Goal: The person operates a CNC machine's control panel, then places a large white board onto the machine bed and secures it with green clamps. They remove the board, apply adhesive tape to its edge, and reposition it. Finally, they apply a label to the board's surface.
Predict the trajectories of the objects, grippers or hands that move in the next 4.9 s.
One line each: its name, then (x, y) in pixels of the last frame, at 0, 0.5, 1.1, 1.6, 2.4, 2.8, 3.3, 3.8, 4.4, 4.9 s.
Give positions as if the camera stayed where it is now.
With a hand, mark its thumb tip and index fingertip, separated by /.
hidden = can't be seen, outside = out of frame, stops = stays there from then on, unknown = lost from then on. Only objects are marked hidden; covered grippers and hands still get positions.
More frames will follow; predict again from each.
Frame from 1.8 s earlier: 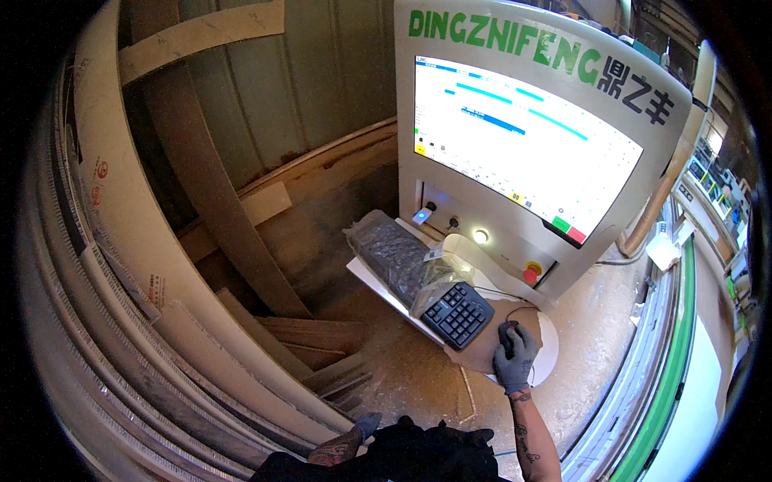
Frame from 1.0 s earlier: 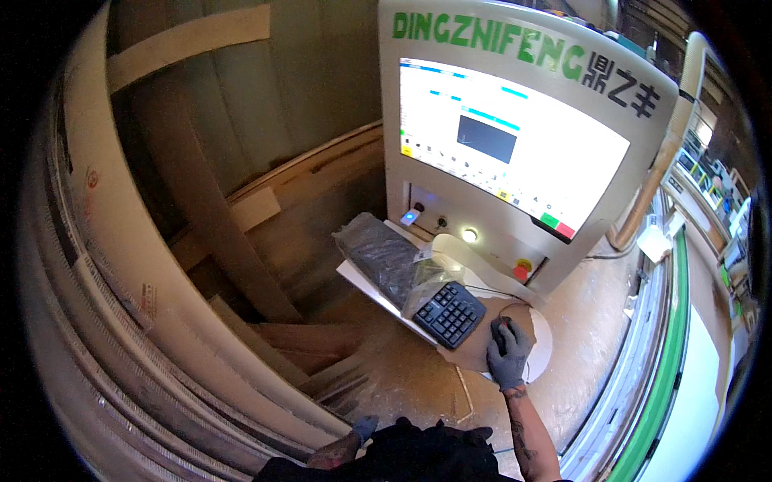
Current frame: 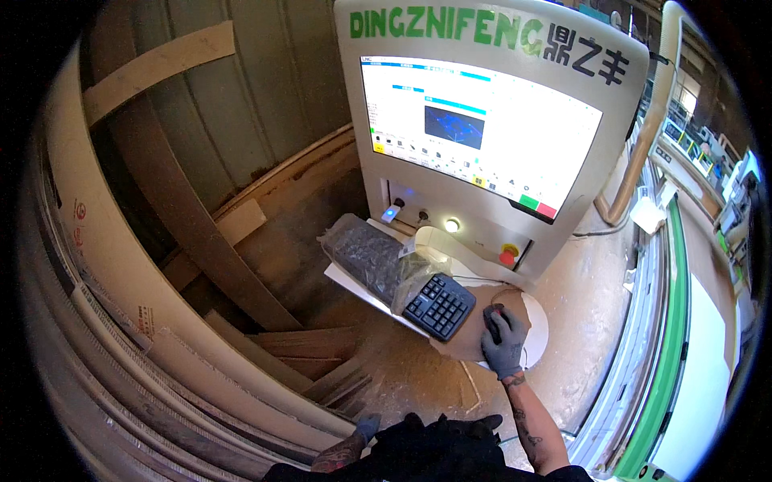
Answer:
left hand: (379, 415)/(382, 419) (381, 418)/(382, 420) (381, 415)/(381, 421) (380, 415)/(380, 419) (382, 415)/(381, 417) (383, 413)/(383, 419) (385, 414)/(383, 418) (385, 416)/(384, 418) (383, 417)/(385, 420) (382, 445)/(378, 442)
right hand: (488, 332)/(494, 314) (490, 332)/(495, 313) (490, 332)/(496, 314) (487, 331)/(493, 314) (487, 331)/(493, 313) (489, 332)/(496, 315) (490, 331)/(494, 314) (489, 332)/(493, 315) (488, 333)/(494, 315) (537, 434)/(549, 427)

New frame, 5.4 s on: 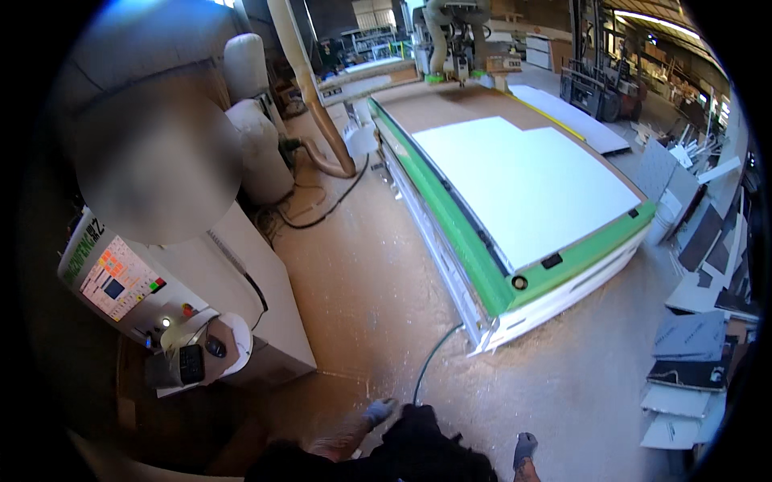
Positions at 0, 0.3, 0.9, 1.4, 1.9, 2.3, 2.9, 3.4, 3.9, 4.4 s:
left hand: (398, 401)/(397, 403) (494, 351)/(491, 348) (624, 278)/(619, 278) (665, 262)/(660, 265) (672, 222)/(666, 226) (686, 275)/(682, 282) (702, 338)/(698, 345) (684, 396)/(677, 401) (656, 440)/(656, 436) outside
right hand: (521, 431)/(521, 431) (574, 374)/(571, 373) (641, 386)/(638, 387) (702, 299)/(700, 300) (698, 251)/(697, 253) (682, 210)/(682, 212) (681, 257)/(681, 259) (672, 298)/(669, 297) (617, 365)/(611, 365) (591, 388)/(590, 385)

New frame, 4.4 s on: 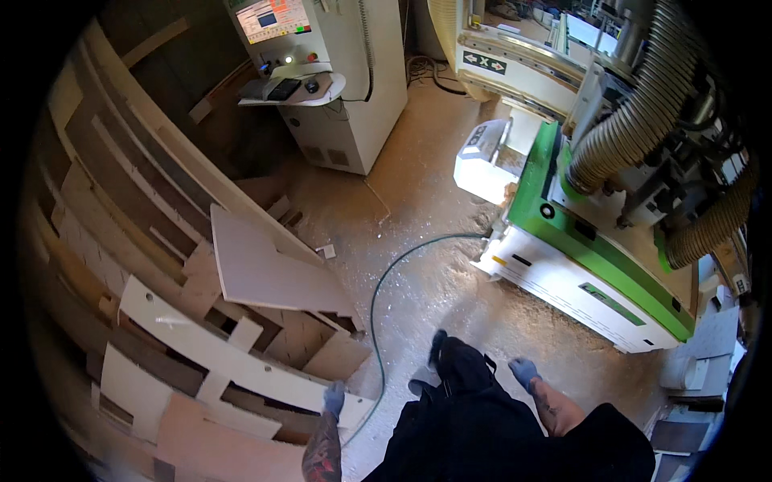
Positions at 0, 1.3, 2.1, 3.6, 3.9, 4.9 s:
strip of printed labels: hidden hidden (367, 84) (679, 427) (693, 401) (737, 318)
left hand: (341, 388)/(343, 387) (282, 69)/(287, 71) (378, 107)/(387, 99) (694, 415)/(688, 423) (695, 401)/(691, 403) (737, 318)/(736, 320)
right hand: (509, 362)/(511, 362) (406, 182)/(406, 186) (428, 259)/(431, 261) (678, 432)/(678, 430) (693, 405)/(692, 403) (710, 365)/(707, 368)

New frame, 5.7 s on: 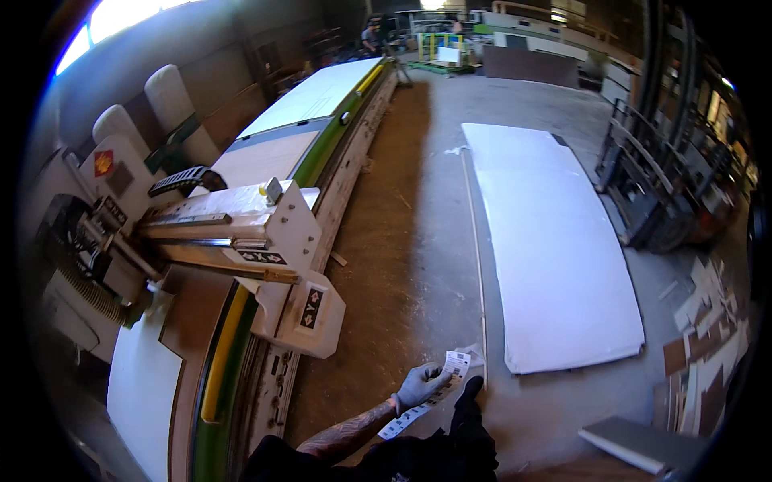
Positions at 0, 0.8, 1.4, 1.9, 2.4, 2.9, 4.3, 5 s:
strip of printed labels: (437, 388) (413, 157) (400, 96) (387, 87) (371, 74) (353, 75) (334, 106) (335, 107)
left hand: (449, 374)/(446, 379) (414, 155)/(417, 161) (397, 93)/(396, 95) (385, 85)/(385, 87) (370, 74)/(369, 76) (356, 77)/(353, 78) (329, 107)/(330, 110) (328, 108)/(330, 111)
right hand: (494, 445)/(493, 446) (517, 223)/(517, 225) (479, 161)/(481, 164) (408, 89)/(407, 89) (370, 70)/(366, 70) (354, 72)/(351, 71) (303, 102)/(302, 102) (312, 105)/(306, 108)

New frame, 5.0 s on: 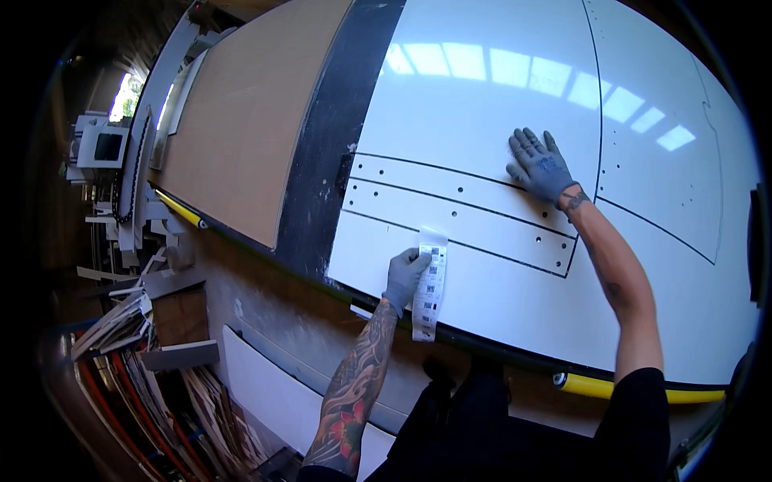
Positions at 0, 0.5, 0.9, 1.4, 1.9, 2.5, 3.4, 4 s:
strip of printed labels: (429, 283) (410, 340) (388, 418) (488, 402) (573, 355) (525, 329) (508, 328) (514, 340)
small white QR label: hidden hidden hidden hidden hidden (653, 238) (664, 221) (670, 212)
left hand: (429, 256)/(432, 255) (398, 325)/(406, 320) (376, 414)/(388, 407) (487, 376)/(482, 383) (572, 318)/(565, 330) (503, 280)/(502, 283) (488, 285)/(488, 292) (497, 295)/(495, 307)
right hand: (509, 169)/(516, 138) (427, 340)/(428, 291) (408, 430)/(410, 397) (501, 413)/(508, 394) (591, 343)/(593, 324) (635, 246)/(633, 238) (638, 203)/(650, 180) (567, 305)/(572, 267)

